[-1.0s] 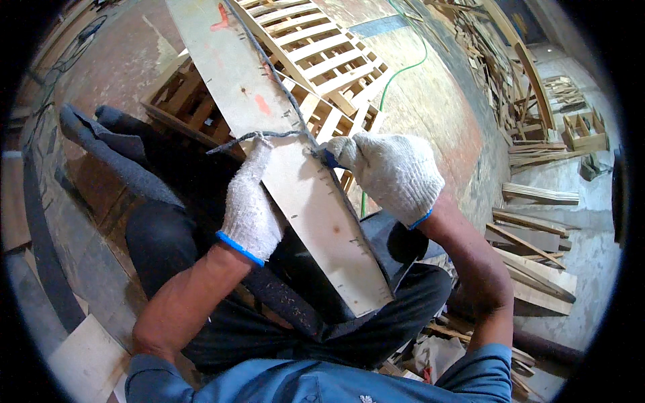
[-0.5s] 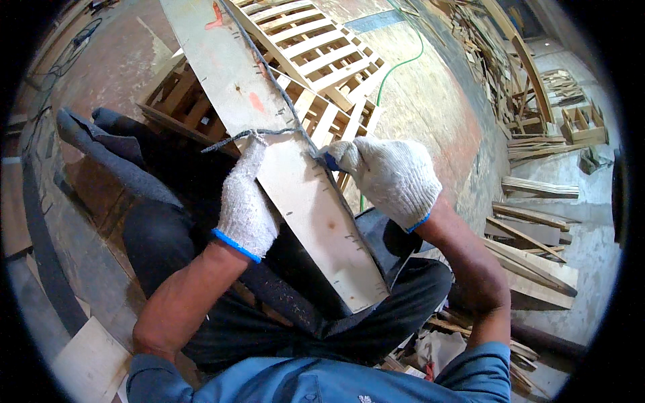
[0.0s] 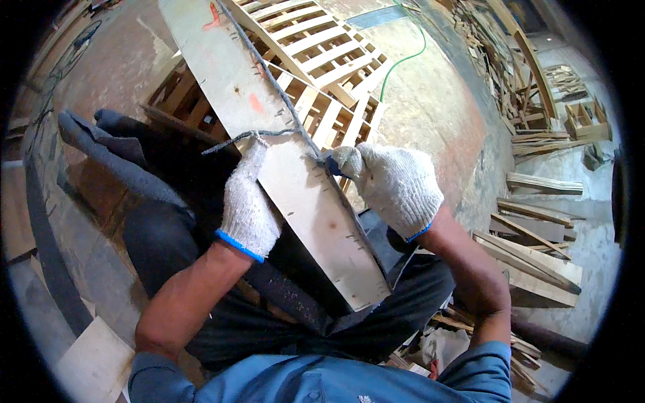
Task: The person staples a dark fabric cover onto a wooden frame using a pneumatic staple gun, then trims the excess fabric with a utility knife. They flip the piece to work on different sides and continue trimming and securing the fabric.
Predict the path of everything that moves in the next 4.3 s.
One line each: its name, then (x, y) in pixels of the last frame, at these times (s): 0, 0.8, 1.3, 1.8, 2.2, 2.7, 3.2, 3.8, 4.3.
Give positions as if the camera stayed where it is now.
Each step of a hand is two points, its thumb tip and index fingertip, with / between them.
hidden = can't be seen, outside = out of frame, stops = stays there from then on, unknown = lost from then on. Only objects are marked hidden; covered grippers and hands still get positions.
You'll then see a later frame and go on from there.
blue utility knife: (346, 169) (388, 199) (364, 155) (336, 110) (303, 88) (290, 99) (369, 142) (355, 164) (341, 156)
left hand: (257, 138)/(290, 131) (254, 136)/(287, 126) (277, 149)/(293, 139) (294, 164)/(293, 148) (293, 164)/(289, 147) (286, 158)/(301, 150) (263, 154)/(282, 148) (265, 156)/(278, 147) (259, 154)/(280, 148)
right hand: (346, 163)/(358, 172) (384, 189)/(373, 177) (400, 116)/(356, 132) (354, 75)/(317, 82) (269, 92)/(285, 105) (259, 108)/(278, 120) (344, 129)/(337, 134) (332, 170)/(349, 171) (326, 169)/(343, 160)

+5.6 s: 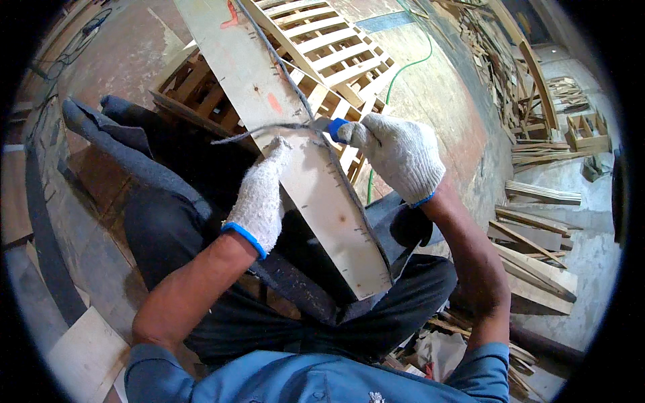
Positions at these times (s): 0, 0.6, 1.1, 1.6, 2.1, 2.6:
blue utility knife: (353, 134) (345, 130) (360, 160) (362, 161) (357, 163) (369, 196)
right hand: (356, 135)/(368, 139) (351, 129)/(363, 136) (356, 153)/(373, 159) (358, 158)/(373, 163) (357, 161)/(371, 167) (365, 189)/(380, 197)

